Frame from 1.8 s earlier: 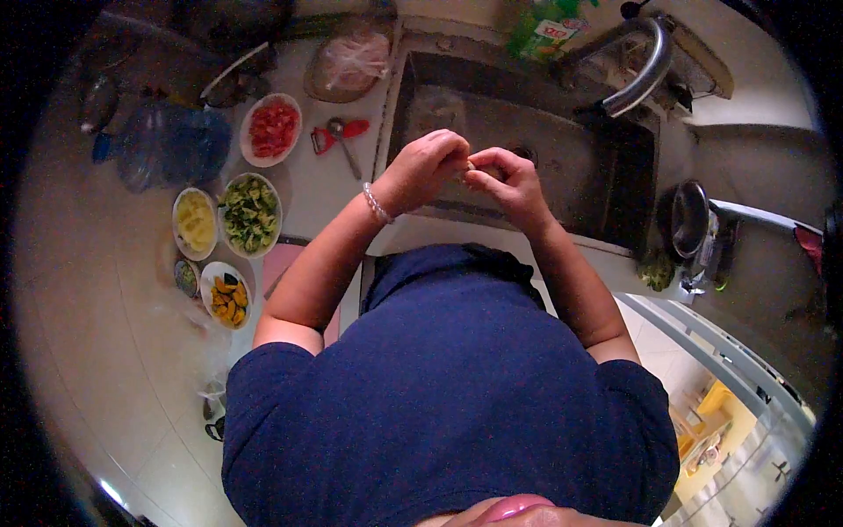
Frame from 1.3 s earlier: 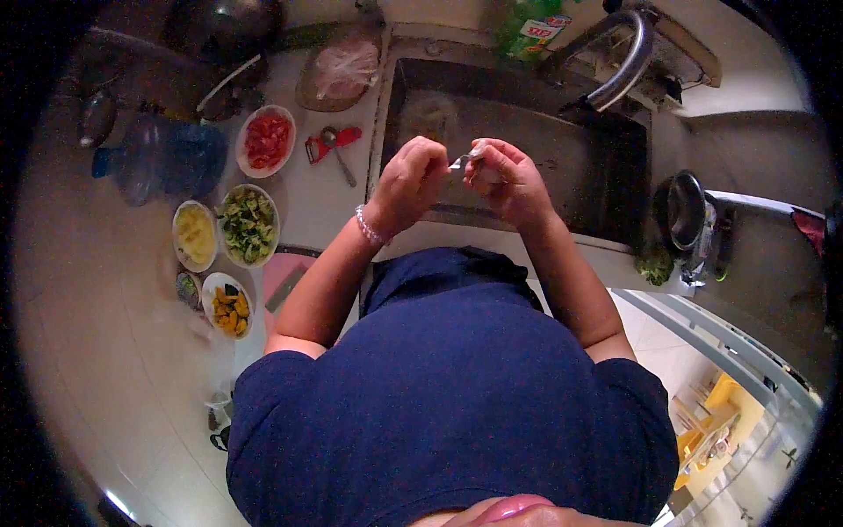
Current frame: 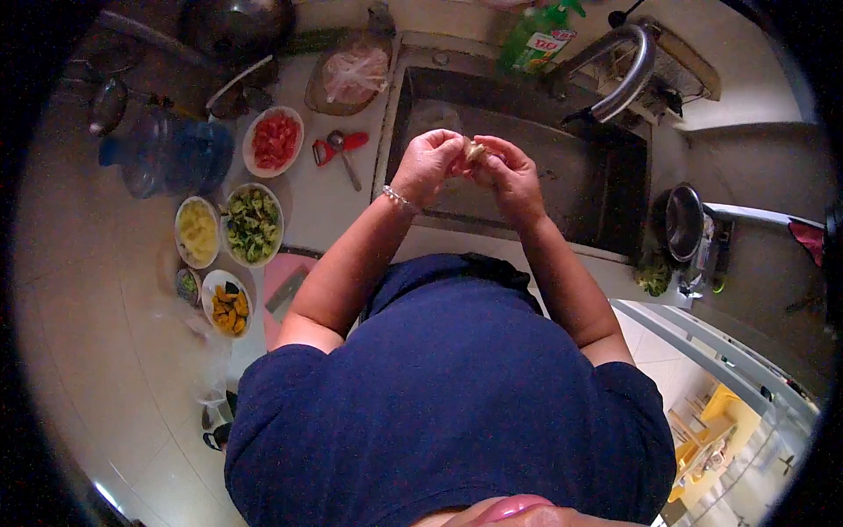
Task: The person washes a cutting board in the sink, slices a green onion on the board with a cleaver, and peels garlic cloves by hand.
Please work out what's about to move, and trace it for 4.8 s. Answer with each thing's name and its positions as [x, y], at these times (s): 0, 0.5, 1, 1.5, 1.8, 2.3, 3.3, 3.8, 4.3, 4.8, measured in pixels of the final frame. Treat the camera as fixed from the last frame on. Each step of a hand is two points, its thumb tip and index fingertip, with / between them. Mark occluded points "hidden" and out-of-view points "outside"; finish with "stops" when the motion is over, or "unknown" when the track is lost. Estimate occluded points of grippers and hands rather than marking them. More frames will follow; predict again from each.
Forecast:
garlic cloves: [474, 152] [491, 140] [468, 144] [463, 153] [464, 152] [471, 148] [468, 165] stops
left hand: [460, 138]/[466, 143] [455, 136]/[457, 132] [461, 141]/[464, 142] [456, 144]/[458, 147] [451, 146]/[456, 148] [460, 158]/[462, 151] [460, 154]/[463, 159] [464, 166]/[462, 159] [451, 154]/[446, 155] [441, 148]/[439, 152]
right hand: [487, 152]/[478, 141] [497, 149]/[498, 137] [474, 153]/[478, 147] [466, 167]/[470, 158] [473, 156]/[469, 146] [478, 150]/[466, 144] [474, 160]/[465, 160] [477, 160]/[470, 160] [469, 157]/[461, 160] [472, 163]/[463, 159]

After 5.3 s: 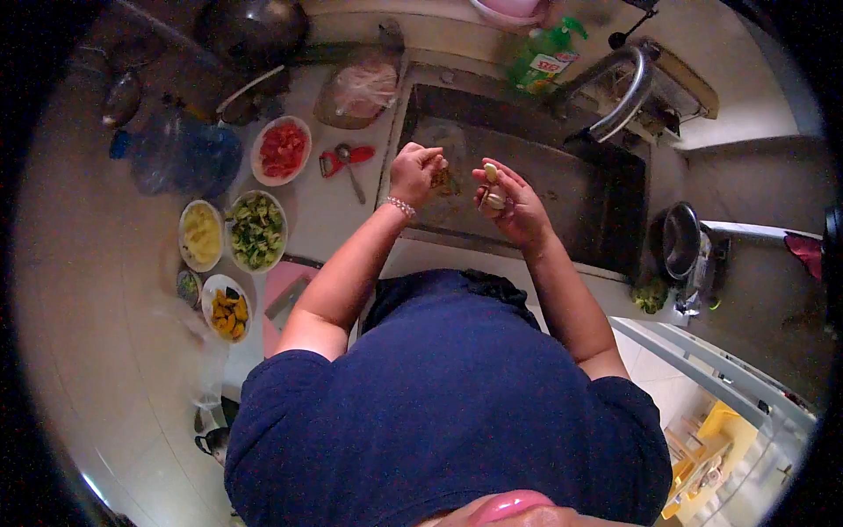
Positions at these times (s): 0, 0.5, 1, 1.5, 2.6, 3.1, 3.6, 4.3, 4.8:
garlic cloves: [493, 184] [482, 177] [477, 189] [494, 193] [490, 182] [484, 181] [489, 187] [469, 168] [475, 177]
left hand: [435, 158]/[438, 148] [472, 171]/[470, 164] [468, 179]/[466, 177] [458, 165]/[461, 157] [431, 169]/[437, 164] [478, 175]/[468, 171] [477, 186]/[466, 181] [453, 164]/[461, 163] [470, 174]/[467, 172]
right hand: [501, 171]/[486, 160] [488, 169]/[477, 160] [482, 173]/[474, 169] [500, 163]/[489, 158] [505, 171]/[484, 160] [500, 167]/[489, 163] [482, 181]/[480, 174] [480, 176]/[471, 169] [480, 184]/[472, 177]

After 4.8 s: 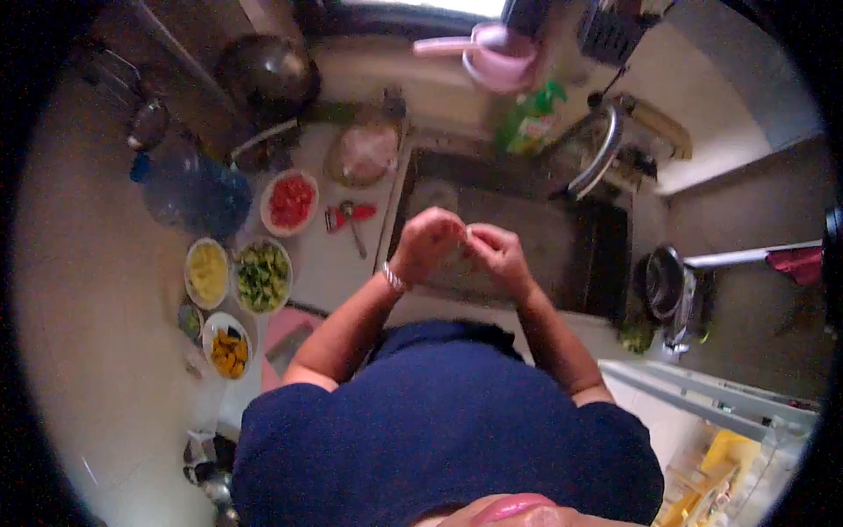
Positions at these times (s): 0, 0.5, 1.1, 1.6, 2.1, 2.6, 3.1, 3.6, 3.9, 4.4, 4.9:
garlic cloves: [465, 233] [471, 238] [467, 246] [476, 236] [478, 228] [471, 231] [487, 224] [467, 225] [464, 227] [465, 226] [471, 225]
left hand: [461, 230]/[459, 228] [468, 240]/[465, 234] [466, 244]/[462, 237] [464, 241]/[462, 236] [457, 224]/[458, 218] [470, 227]/[467, 228] [449, 217]/[453, 215] [466, 224]/[464, 224] stops
right hand: [470, 238]/[463, 233] [475, 242]/[470, 241] [468, 246]/[464, 245] [486, 229]/[474, 228] [486, 226]/[479, 221] [474, 233]/[472, 229] [497, 220]/[488, 212] [473, 228]/[467, 221] [471, 228]/[464, 222] [472, 228]/[466, 219] [473, 230]/[470, 217]

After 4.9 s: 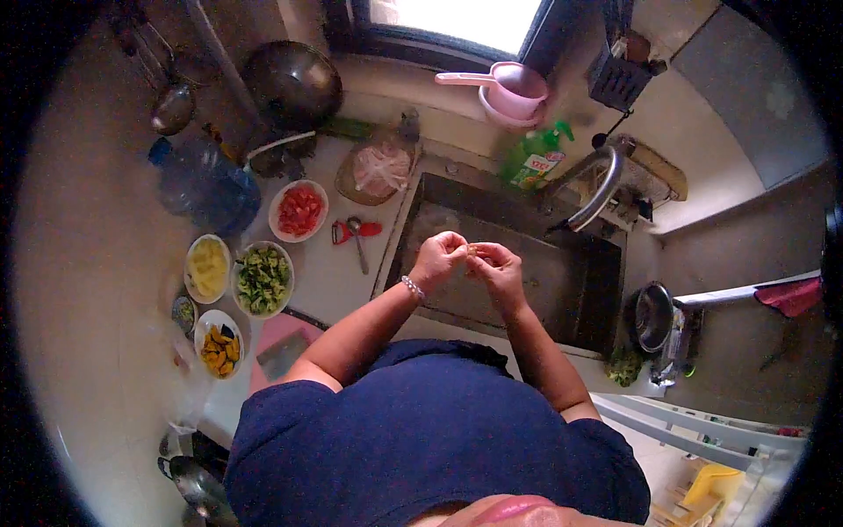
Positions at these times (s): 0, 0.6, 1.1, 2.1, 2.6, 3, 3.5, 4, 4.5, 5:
garlic cloves: [472, 250] [489, 241] [471, 247] [467, 252] [467, 250] [473, 249] [466, 252] [469, 260] [468, 252] [468, 253]
left hand: [466, 245]/[464, 247] [466, 239]/[468, 239] [464, 241]/[465, 245] [457, 247]/[457, 249] [455, 244]/[457, 245] [445, 240]/[452, 229] [461, 249]/[457, 247] [440, 237]/[447, 231] [445, 246]/[451, 235] [456, 248]/[457, 240]
right hand: [474, 255]/[472, 243] [493, 244]/[495, 235] [474, 251]/[476, 246] [471, 254]/[473, 251] [469, 256]/[472, 249] [475, 258]/[474, 241] [470, 253]/[466, 245] [467, 263]/[467, 252] stops

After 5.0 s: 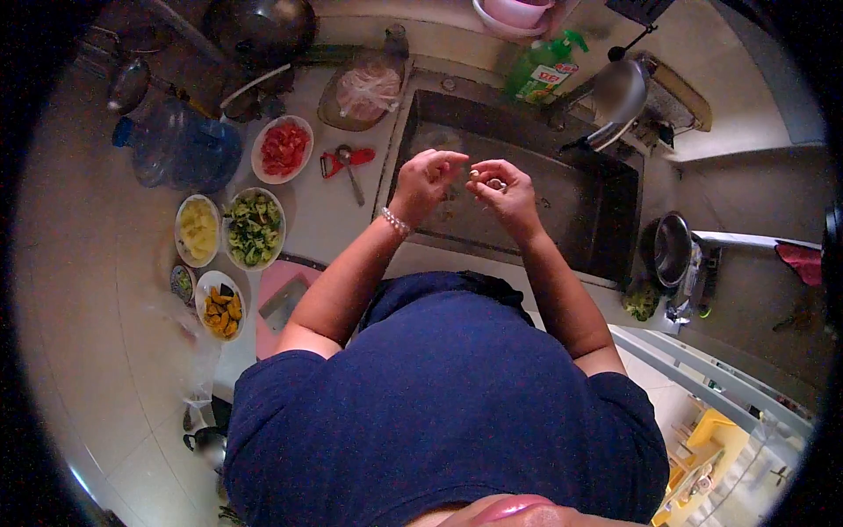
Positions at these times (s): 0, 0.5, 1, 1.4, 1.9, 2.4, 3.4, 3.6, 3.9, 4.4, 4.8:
right hand: [471, 184]/[474, 171] [467, 182]/[467, 171] [481, 174]/[480, 165] [474, 180]/[479, 173] [478, 183]/[477, 174] [479, 179]/[473, 165] [485, 172]/[478, 162] [477, 181]/[471, 170] [491, 167]/[480, 159] [487, 169]/[480, 169] [495, 166]/[484, 165]

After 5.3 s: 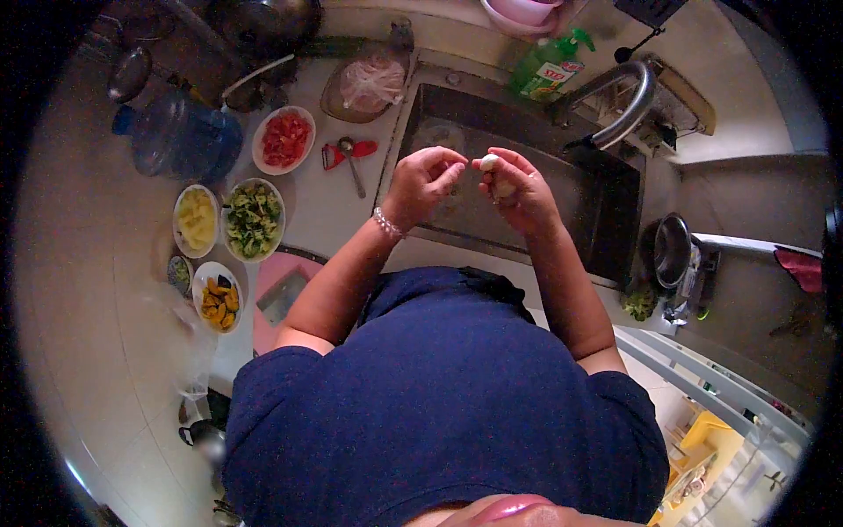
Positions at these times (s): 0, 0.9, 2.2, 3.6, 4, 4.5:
garlic cloves: [490, 166] [476, 177] [474, 179] [478, 168] [477, 161] [492, 162]
right hand: [501, 158]/[489, 148] [485, 172]/[475, 165] [479, 182]/[476, 175] [488, 166]/[481, 152] [486, 168]/[481, 154] [504, 158]/[492, 146]

